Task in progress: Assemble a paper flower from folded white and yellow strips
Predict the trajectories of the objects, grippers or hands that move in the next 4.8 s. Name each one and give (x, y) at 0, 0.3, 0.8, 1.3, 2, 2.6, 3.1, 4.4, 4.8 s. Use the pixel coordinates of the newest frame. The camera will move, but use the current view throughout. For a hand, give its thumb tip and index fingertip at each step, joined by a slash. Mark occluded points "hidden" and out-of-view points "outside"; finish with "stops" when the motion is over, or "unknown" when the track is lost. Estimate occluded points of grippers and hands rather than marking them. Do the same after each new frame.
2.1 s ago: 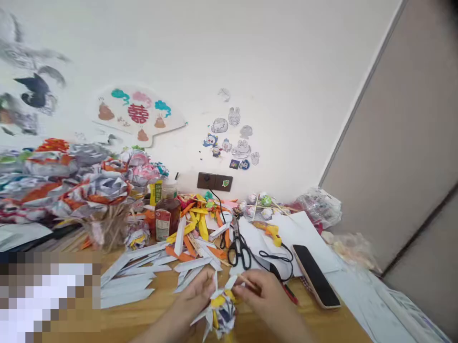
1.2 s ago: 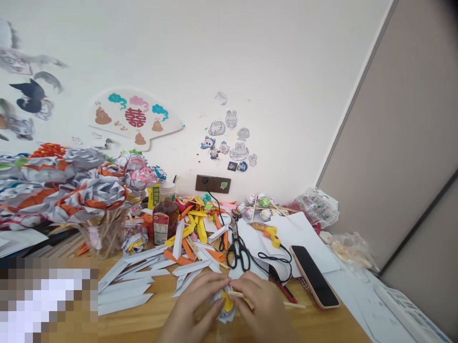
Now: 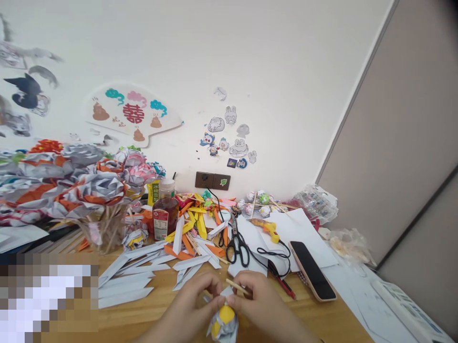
white and yellow paper flower: (224, 321) (224, 326) (222, 328) (226, 328) (220, 330) (216, 324) (216, 326) (220, 330) (220, 333)
wooden stick: (258, 299) (258, 302) (265, 303) (265, 303) (259, 303) (255, 304) (252, 306) (261, 289) (267, 284)
left hand: (226, 296)/(220, 303) (225, 305)/(216, 305) (216, 307)/(215, 314) (217, 310)/(219, 316) (224, 301)/(220, 304) (227, 286)/(217, 298) (228, 287)/(217, 298) (228, 292)/(219, 304) (230, 296)/(221, 308)
right hand: (226, 300)/(239, 305) (229, 310)/(235, 313) (233, 308)/(231, 315) (234, 307)/(234, 314) (224, 309)/(222, 315) (231, 312)/(209, 304) (229, 314)/(209, 308) (224, 308)/(224, 311) (221, 313)/(225, 309)

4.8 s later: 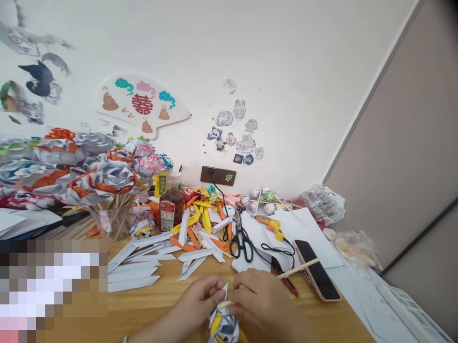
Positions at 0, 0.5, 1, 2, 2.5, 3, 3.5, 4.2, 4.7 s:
white and yellow paper flower: (224, 323) (223, 325) (223, 324) (224, 326) (225, 325) (224, 325) (225, 322) (232, 305) (232, 288)
wooden stick: (272, 280) (272, 286) (274, 288) (269, 290) (265, 294) (266, 295) (265, 294) (274, 290) (282, 276)
left hand: (234, 289)/(224, 300) (237, 293)/(224, 302) (236, 288)/(225, 300) (234, 291)/(225, 299) (234, 290)/(224, 299) (235, 290)/(224, 300) (235, 289)/(224, 300) (228, 287)/(222, 287) (223, 279)/(217, 280)
right hand: (225, 305)/(230, 301) (228, 304)/(235, 314) (232, 301)/(229, 311) (230, 299)/(229, 302) (231, 303)/(231, 312) (232, 303)/(230, 312) (229, 303)/(221, 302) (236, 286)/(237, 281) (257, 252)/(256, 265)

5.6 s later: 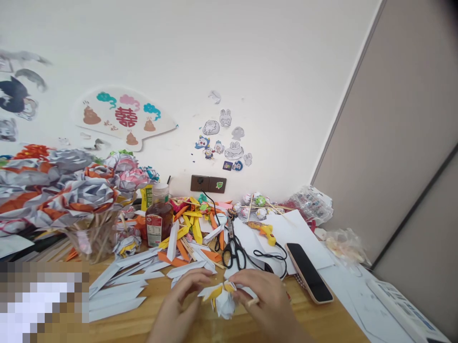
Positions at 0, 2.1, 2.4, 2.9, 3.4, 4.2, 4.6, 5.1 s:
white and yellow paper flower: (223, 300) (221, 310) (221, 317) (222, 322) (223, 340) (223, 342) outside outside
wooden stick: (265, 298) (261, 311) (262, 305) (262, 304) (264, 309) (261, 307) (258, 307) (260, 310)
left hand: (199, 294)/(209, 287) (219, 316)/(223, 304) (219, 309)/(225, 299) (217, 304)/(217, 312) (235, 320)/(218, 324) (215, 332)/(214, 331) (214, 330)/(217, 334) (213, 331)/outside
right hand: (235, 291)/(228, 283) (229, 305)/(224, 295) (228, 300)/(227, 300) (231, 302)/(229, 308) (230, 325)/(228, 326) (226, 323)/(226, 323) (225, 322)/(227, 326) (227, 328)/(227, 327)

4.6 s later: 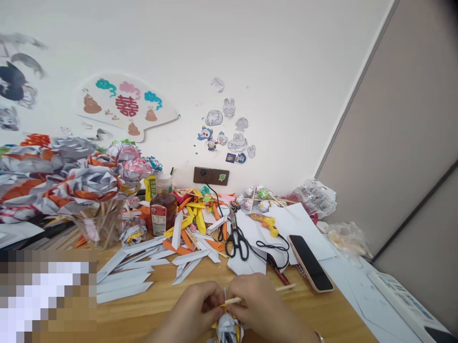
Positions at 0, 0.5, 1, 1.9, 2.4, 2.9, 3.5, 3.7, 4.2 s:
white and yellow paper flower: (228, 327) (228, 332) (227, 330) (225, 324) (221, 322) (220, 322) (218, 323) (218, 318) (215, 325)
wooden stick: (260, 293) (262, 296) (260, 295) (261, 292) (262, 295) (261, 299) (260, 300) (258, 294) (264, 282)
left hand: (219, 313)/(221, 317) (217, 314)/(219, 325) (214, 312)/(221, 318) (231, 296)/(220, 301) (229, 287)/(213, 294) (228, 288)/(212, 295) (226, 285)/(212, 295) (225, 287)/(216, 297) (224, 293)/(216, 298)
right hand: (228, 306)/(230, 310) (231, 312)/(230, 311) (229, 306)/(228, 312) (227, 302)/(221, 304) (237, 304)/(215, 310) (236, 307)/(214, 311) (233, 309)/(225, 321) (233, 293)/(226, 285) (223, 307)/(214, 300)

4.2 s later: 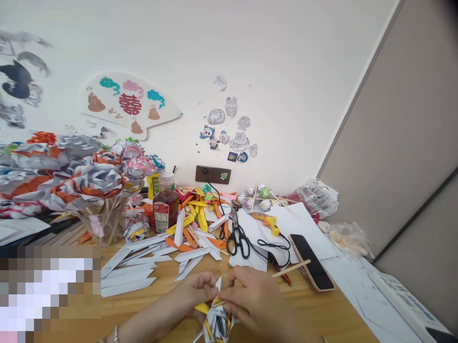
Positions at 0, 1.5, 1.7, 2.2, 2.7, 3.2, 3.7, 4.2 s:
wooden stick: (265, 279) (275, 287) (274, 288) (271, 289) (272, 293) (261, 288) stops
right hand: (224, 303)/(215, 296) (228, 299)/(232, 311) (229, 299)/(231, 309) (228, 302)/(233, 311) (227, 301)/(233, 309) (222, 303)/(227, 303) (226, 296)/(228, 307) (227, 297)/(228, 308)

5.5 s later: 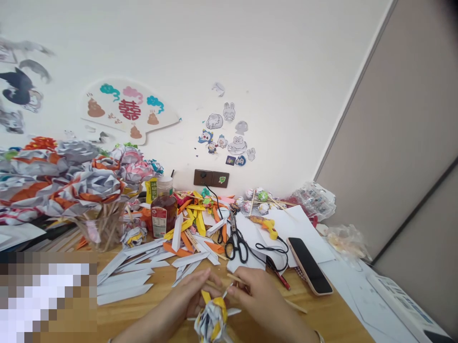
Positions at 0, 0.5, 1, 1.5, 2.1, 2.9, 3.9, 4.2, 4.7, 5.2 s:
white and yellow paper flower: (212, 317) (223, 291) (220, 303) (220, 305) (225, 326) (220, 332) (221, 333) (218, 331) (217, 326) (218, 330)
wooden stick: (266, 293) (263, 285) (256, 294) (254, 302) (258, 298) (261, 304) (255, 306) (254, 305) (257, 296) (252, 300)
right hand: (230, 289)/(239, 298) (239, 273)/(245, 283) (234, 288)/(223, 283) (229, 293)/(217, 293) (221, 315)/(224, 306) (226, 313)/(226, 316) (227, 313)/(229, 318) (223, 313)/(225, 321) (227, 307)/(214, 311) (227, 309)/(218, 311)

